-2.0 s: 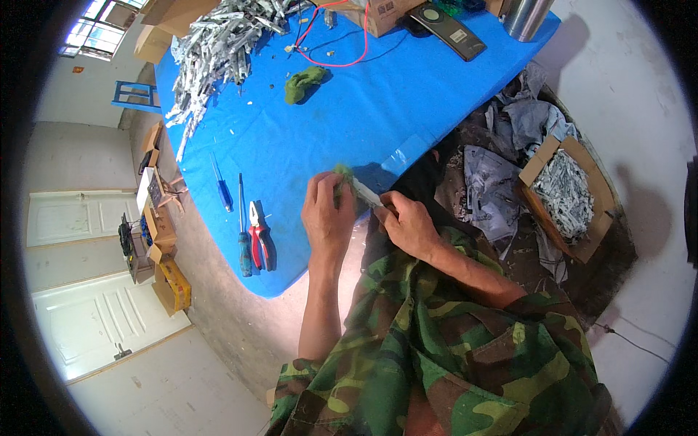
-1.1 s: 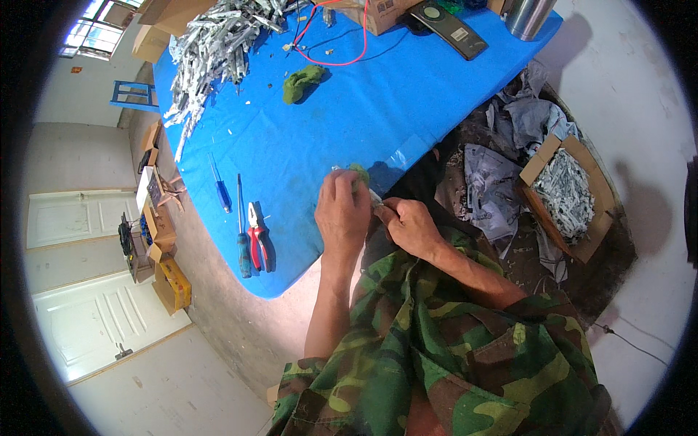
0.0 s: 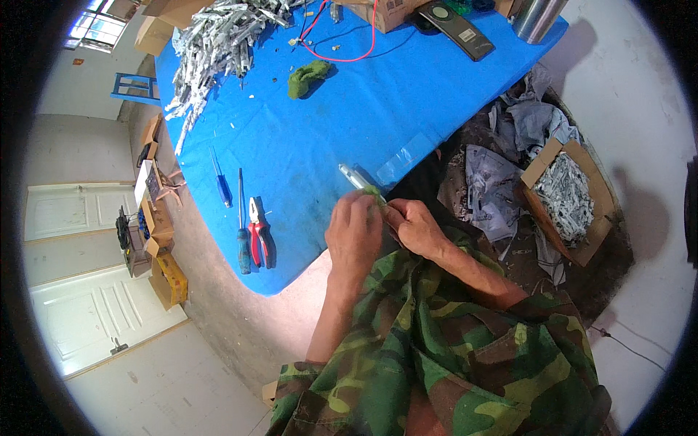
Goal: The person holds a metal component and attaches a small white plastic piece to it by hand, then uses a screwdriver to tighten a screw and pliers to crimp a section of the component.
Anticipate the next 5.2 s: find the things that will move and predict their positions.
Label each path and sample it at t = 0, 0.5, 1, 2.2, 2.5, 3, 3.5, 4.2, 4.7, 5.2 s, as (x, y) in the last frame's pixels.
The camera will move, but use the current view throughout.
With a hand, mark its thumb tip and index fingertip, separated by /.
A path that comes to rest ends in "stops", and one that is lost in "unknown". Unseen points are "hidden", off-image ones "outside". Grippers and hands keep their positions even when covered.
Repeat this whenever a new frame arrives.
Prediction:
green rag: (372, 193) (346, 186) (339, 182) (345, 186) (355, 187) hidden hidden hidden hidden hidden
white hinged metal component: (359, 182) (367, 187) (367, 188) (369, 191) (368, 191) (371, 189) (377, 191) (385, 183) (377, 182) (374, 186)
left hand: (374, 208)/(369, 198) (351, 184)/(345, 180) (335, 185)/(328, 180) (350, 178)/(347, 172) (359, 188)/(354, 178) (364, 197)/(365, 184) (358, 187)/(361, 175) (361, 183)/(366, 172) (358, 181)/(361, 167) (359, 192)/(362, 177)
right hand: (383, 210)/(384, 223) (383, 209)/(389, 228) (382, 208)/(385, 226) (381, 211)/(382, 224) (380, 209)/(378, 210) (381, 208)/(381, 208) (383, 203)/(383, 205) (389, 194)/(389, 196) (385, 198)/(385, 201) (382, 203)/(381, 203)

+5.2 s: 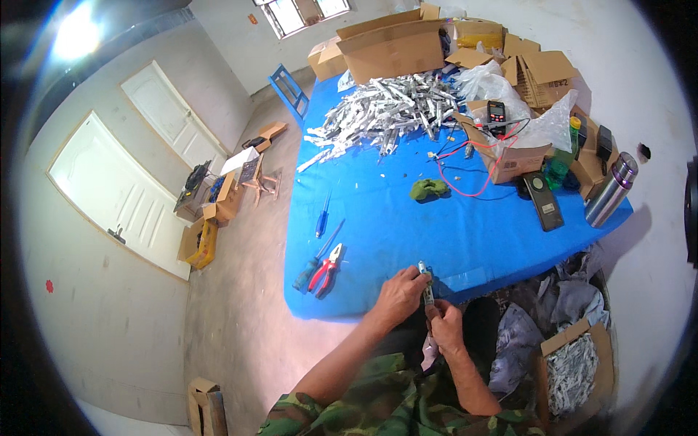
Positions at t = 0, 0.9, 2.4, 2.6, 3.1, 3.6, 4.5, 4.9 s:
green rag: hidden hidden (372, 307) (367, 305) (391, 323) (372, 309) (383, 320) (375, 313)
white hinged metal component: (429, 291) (442, 288) (378, 295) (380, 319) (394, 311) (385, 321) (385, 311) (387, 323)
left hand: (419, 286)/(427, 278) (430, 295)/(436, 278) (369, 318)/(367, 305) (364, 315)/(362, 303) (388, 335)/(387, 326) (369, 320)/(369, 310) (377, 330)/(378, 319) (372, 323)/(371, 313)
right hand: (427, 306)/(425, 306) (441, 304)/(440, 306) (383, 326)/(379, 317) (381, 340)/(379, 331) (402, 340)/(395, 333) (389, 344)/(383, 339) (392, 339)/(389, 327) (390, 346)/(386, 338)

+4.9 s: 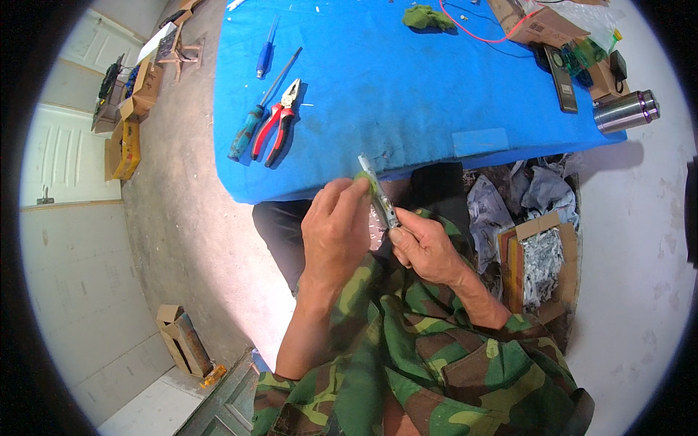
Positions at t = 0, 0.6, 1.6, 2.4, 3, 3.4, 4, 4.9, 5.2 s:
green rag: (368, 183) (364, 217) (357, 198) (355, 201) (370, 210) (352, 197) (374, 214) (380, 217) (362, 201)
white hinged metal component: (382, 196) (383, 189) (372, 207) (370, 202) (360, 193) (368, 203) (367, 189) (368, 190) (375, 207)
left hand: (363, 199)/(363, 184) (360, 227)/(359, 210) (351, 213)/(351, 197) (353, 217)/(350, 200) (363, 225)/(363, 211) (344, 212)/(339, 196) (368, 228)/(366, 213) (373, 231)/(374, 217) (355, 217)/(354, 201)
right hand: (392, 232)/(380, 218) (395, 224)/(379, 203) (389, 234)/(377, 201) (387, 223)/(366, 211) (384, 222)/(370, 206) (386, 221)/(370, 206) (388, 211)/(371, 199) (393, 211)/(374, 202) (391, 216)/(368, 212)

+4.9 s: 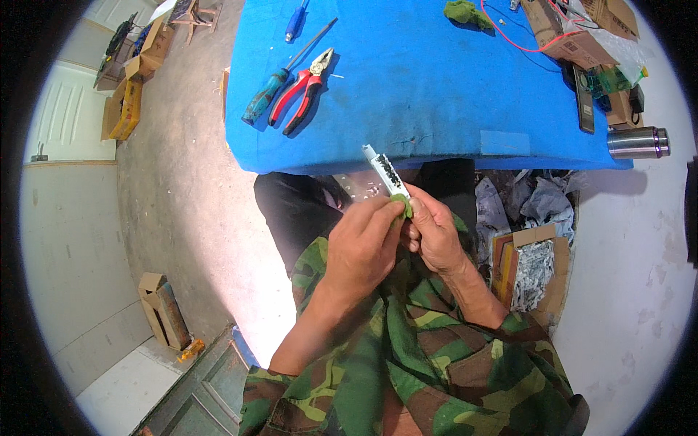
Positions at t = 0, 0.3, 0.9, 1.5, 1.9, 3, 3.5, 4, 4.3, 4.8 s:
green rag: (401, 204) (385, 185) (406, 205) (370, 172) (375, 174) (380, 187) (353, 183) (318, 181) (327, 146) (351, 95)
white hinged metal component: (388, 174) (393, 192) (390, 176) (390, 201) (390, 190) (383, 175) (377, 201) (386, 207) (407, 210) (440, 207)
left hand: (392, 218)/(397, 203) (374, 200)/(377, 183) (398, 222)/(401, 205) (362, 188)/(362, 170) (365, 190)/(364, 174) (373, 204)/(373, 190) (346, 196)/(343, 181) (318, 183)/(313, 168) (331, 148)/(324, 128) (346, 104)/(343, 81)
right hand: (412, 199)/(391, 187) (411, 204)/(385, 197) (417, 195)/(388, 189) (409, 207)/(386, 212) (407, 201)/(382, 200) (400, 204)/(380, 199) (391, 214)/(370, 213) (405, 226)/(377, 214) (415, 243)/(395, 217) (435, 244)/(433, 210)

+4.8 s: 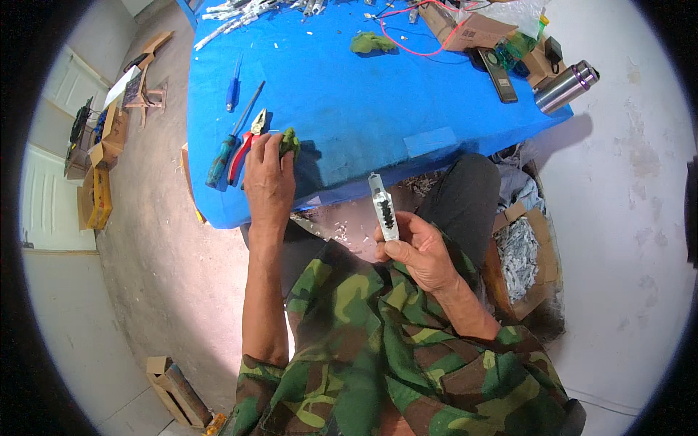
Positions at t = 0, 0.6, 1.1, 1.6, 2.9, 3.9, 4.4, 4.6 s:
green rag: (288, 144) (276, 155) stops
white hinged metal component: (384, 213) (375, 207) (360, 221) (363, 226) (353, 227) (352, 239) stops
left hand: (285, 153)/(278, 135) (289, 178)/(276, 162) (343, 227)/(340, 217) (342, 232)/(340, 226) (345, 243)/(341, 236) (339, 237)/(334, 232) (339, 234)/(335, 230) (335, 230)/(332, 225)
right hand: (388, 245)/(380, 218) (378, 232)/(374, 209) (371, 239)/(363, 217) (369, 241)/(364, 218) (360, 235)/(345, 233) (356, 235)/(342, 232) stops

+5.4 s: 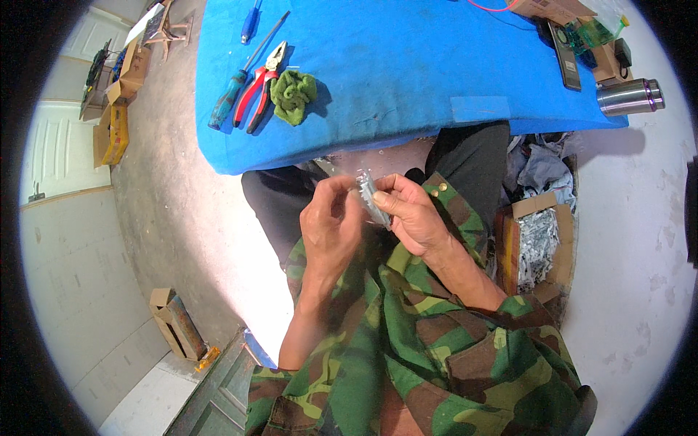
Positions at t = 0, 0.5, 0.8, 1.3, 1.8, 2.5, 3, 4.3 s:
white hinged metal component: (372, 202) (369, 202) (374, 199) (367, 188) (395, 179) (394, 181) (392, 183) (452, 182)
left hand: (352, 192)/(350, 185) (348, 192)/(347, 183) (356, 190)/(353, 182) (362, 197)/(357, 188) (355, 200)/(352, 197) (331, 196)/(331, 195) (326, 200)/(325, 194) (384, 226)/(380, 205)
right hand: (378, 192)/(369, 185) (372, 195)/(358, 188) (377, 185)/(360, 178) (373, 192)/(363, 181) (403, 163)/(384, 160) (405, 169)/(382, 166) (383, 205)/(375, 174) (446, 195)/(444, 170)

